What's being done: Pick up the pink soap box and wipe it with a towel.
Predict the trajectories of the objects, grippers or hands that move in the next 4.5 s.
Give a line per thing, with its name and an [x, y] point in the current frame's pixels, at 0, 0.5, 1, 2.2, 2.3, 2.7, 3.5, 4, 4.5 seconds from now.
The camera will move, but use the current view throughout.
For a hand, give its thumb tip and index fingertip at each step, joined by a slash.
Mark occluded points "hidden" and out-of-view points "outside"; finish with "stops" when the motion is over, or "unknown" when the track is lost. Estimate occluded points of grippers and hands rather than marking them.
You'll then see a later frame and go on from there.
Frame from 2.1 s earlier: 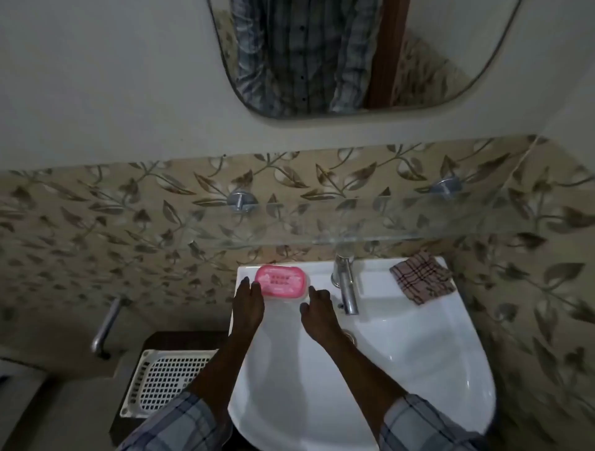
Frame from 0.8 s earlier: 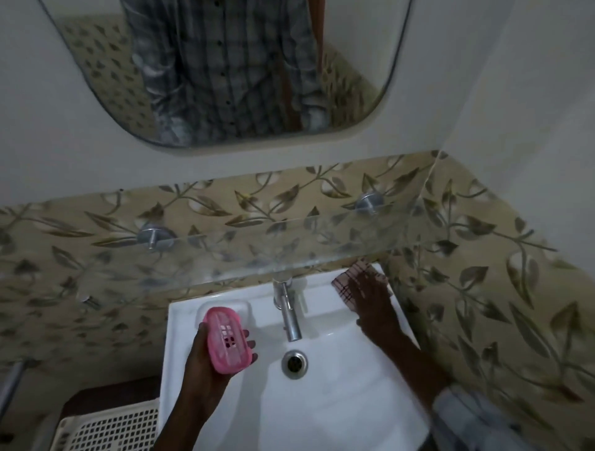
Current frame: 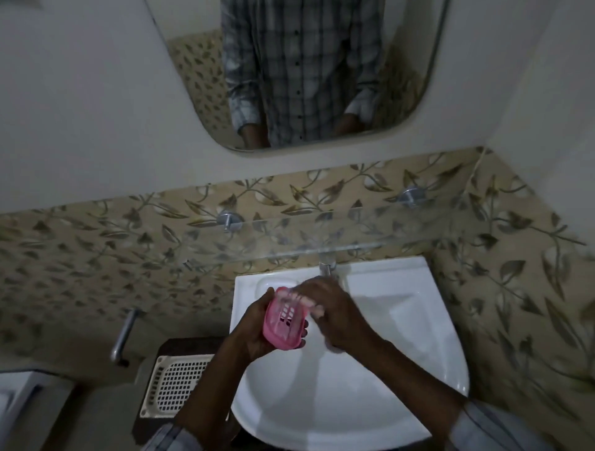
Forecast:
pink soap box: [285, 319] [290, 326] [296, 318] [292, 311] [289, 310] [287, 318] [298, 321] [297, 312] [299, 325]
pink checked towel: [302, 303] [296, 320] [310, 318] [321, 315] [307, 327] [319, 308] [303, 319] [337, 326] [305, 322]
left hand: [277, 287]/[305, 307] [288, 295]/[312, 306] [282, 293]/[306, 297] [279, 283]/[297, 294] [279, 284]/[299, 297] [284, 288]/[306, 304] [291, 290]/[312, 298] [281, 288]/[306, 295] [292, 294]/[318, 302]
right hand: [303, 308]/[292, 300] [302, 316]/[289, 312] [307, 297]/[307, 299] [321, 327]/[302, 319] [316, 330]/[298, 326] [316, 319]/[304, 314] [312, 317]/[295, 307] [334, 293]/[328, 287] [306, 319]/[295, 310]

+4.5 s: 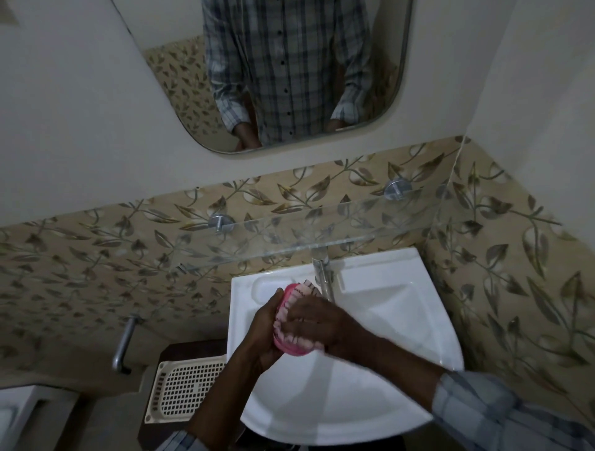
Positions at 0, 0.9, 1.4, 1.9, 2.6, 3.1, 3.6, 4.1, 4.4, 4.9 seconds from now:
pink soap box: [294, 322] [274, 308] [290, 314] [285, 315] [292, 315] [294, 320] [292, 302] [302, 300] [294, 322] [307, 320]
pink checked towel: [297, 316] [340, 308] [335, 316] [314, 307] [299, 337] [301, 354] [285, 334] [289, 328] [294, 303] [319, 298]
left hand: [285, 291]/[311, 297] [256, 283]/[290, 291] [273, 290]/[306, 292] [278, 292]/[306, 294] [293, 293]/[321, 308] [288, 292]/[313, 307] [283, 280]/[309, 297] [295, 288]/[323, 303] [287, 288]/[312, 294] [290, 292]/[310, 287]
right hand: [299, 314]/[288, 306] [345, 294]/[333, 285] [335, 284]/[320, 296] [304, 358]/[304, 293] [311, 327]/[301, 314] [313, 334]/[302, 331] [310, 325]/[289, 319] [308, 313]/[289, 307] [300, 304]/[287, 297] [309, 304]/[311, 292]

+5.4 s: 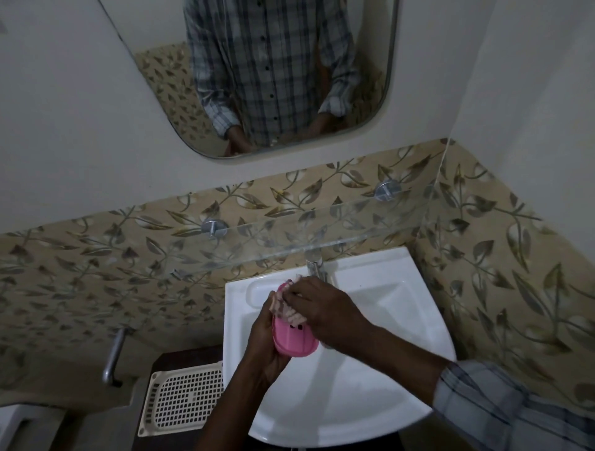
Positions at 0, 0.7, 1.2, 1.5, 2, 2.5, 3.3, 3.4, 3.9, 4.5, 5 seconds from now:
pink soap box: [294, 323] [290, 320] [280, 342] [280, 342] [280, 329] [287, 327] [276, 306] [280, 306] [290, 302] [277, 323] [270, 316]
pink checked towel: [289, 307] [285, 325] [300, 351] [296, 349] [300, 327] [303, 337] [339, 317] [336, 337] [329, 323] [281, 316] [269, 320]
left hand: [277, 297]/[302, 295] [273, 300]/[295, 299] [268, 313]/[297, 321] [273, 315]/[299, 324] [271, 301]/[281, 288] [269, 301]/[294, 305] [253, 291]/[281, 286] [256, 294]/[286, 287] [294, 287]/[277, 278] [280, 306]/[301, 304] [261, 297]/[286, 294]
right hand: [303, 307]/[291, 294] [297, 333]/[281, 324] [317, 341]/[293, 344] [313, 337]/[290, 338] [296, 314]/[291, 304] [314, 326]/[295, 320] [327, 314]/[326, 308] [320, 320]/[324, 320] [301, 328]/[318, 316] [290, 313]/[276, 310] [280, 326]/[264, 311]

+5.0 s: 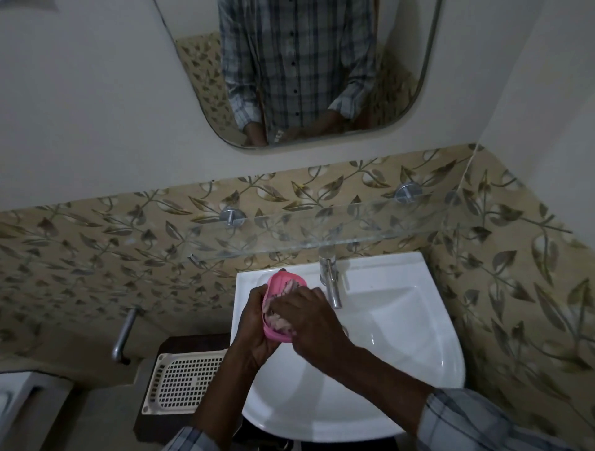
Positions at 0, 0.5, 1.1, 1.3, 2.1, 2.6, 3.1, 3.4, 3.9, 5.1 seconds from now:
pink soap box: [283, 307] [283, 306] [291, 323] [284, 307] [280, 303] [286, 304] [290, 280] [290, 291] [286, 316] [291, 296]
pink checked towel: [282, 311] [315, 323] [312, 320] [293, 324] [294, 329] [296, 320] [309, 284] [315, 285] [310, 315] [314, 308]
left hand: [274, 287]/[299, 287] [265, 286]/[278, 272] [286, 291]/[308, 295] [275, 280]/[295, 281] [266, 282]/[295, 293] [271, 283]/[300, 291] [296, 283]/[285, 262] [273, 279]/[298, 288] [286, 293]/[313, 302] [288, 289]/[289, 267]
right hand: [293, 317]/[277, 302] [306, 301]/[309, 296] [325, 309]/[307, 315] [308, 333]/[289, 322] [307, 330]/[285, 307] [308, 318]/[288, 290] [283, 290]/[297, 265] [296, 307]/[302, 266] [317, 308]/[300, 309] [283, 294]/[288, 283]

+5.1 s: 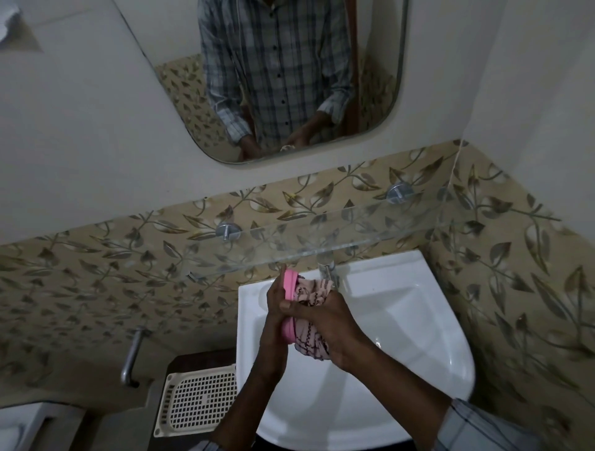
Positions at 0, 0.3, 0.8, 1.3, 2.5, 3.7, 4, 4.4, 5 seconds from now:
pink soap box: [290, 306] [291, 300] [292, 315] [284, 305] [303, 346] [299, 322] [293, 323] [283, 325] [292, 336]
pink checked towel: [313, 316] [310, 301] [300, 318] [303, 318] [289, 310] [310, 302] [303, 302] [303, 293] [290, 306]
left hand: [286, 300]/[287, 277] [265, 291]/[280, 281] [285, 301]/[308, 305] [281, 304]/[300, 297] [300, 315]/[308, 315] [299, 318]/[299, 312] [290, 317]/[298, 320] [288, 323]/[288, 319] [291, 313]/[299, 322]
right hand: [281, 305]/[286, 293] [292, 317]/[302, 305] [303, 328]/[292, 320] [295, 305]/[292, 305] [300, 314]/[296, 291] [312, 316]/[313, 297] [320, 314]/[307, 289] [309, 304]/[300, 289] [299, 309]/[291, 287]

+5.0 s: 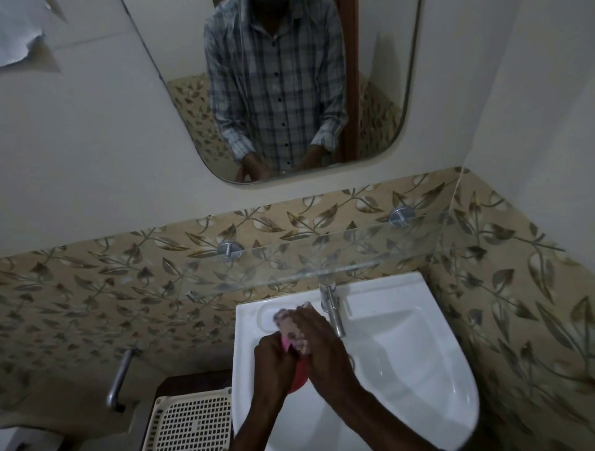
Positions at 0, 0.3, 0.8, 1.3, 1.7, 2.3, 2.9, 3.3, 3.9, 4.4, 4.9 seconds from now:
pink soap box: [295, 362] [298, 340] [297, 344] [293, 326] [303, 333] [289, 346] [294, 346] [294, 352] [287, 338] [291, 349] [289, 340]
pink checked towel: [293, 329] [322, 327] [304, 322] [318, 353] [334, 316] [332, 315] [308, 309] [302, 325] [323, 325] [319, 343] [306, 359]
left hand: [294, 337]/[302, 346] [304, 329]/[304, 322] [298, 342]/[308, 336] [291, 331]/[290, 320] [293, 351]/[308, 333] [258, 321]/[300, 327] [270, 318]/[300, 322] [285, 317]/[312, 328] [268, 310]/[296, 318] [283, 316]/[312, 330] [275, 314]/[298, 325]
right hand: [302, 332]/[294, 310] [309, 332]/[311, 320] [324, 336]/[310, 310] [313, 335]/[319, 329] [326, 332]/[329, 310] [333, 311]/[337, 295] [309, 316]/[302, 304] [311, 327]/[295, 322] [325, 316]/[325, 303] [322, 328]/[308, 315] [304, 353]/[303, 351]

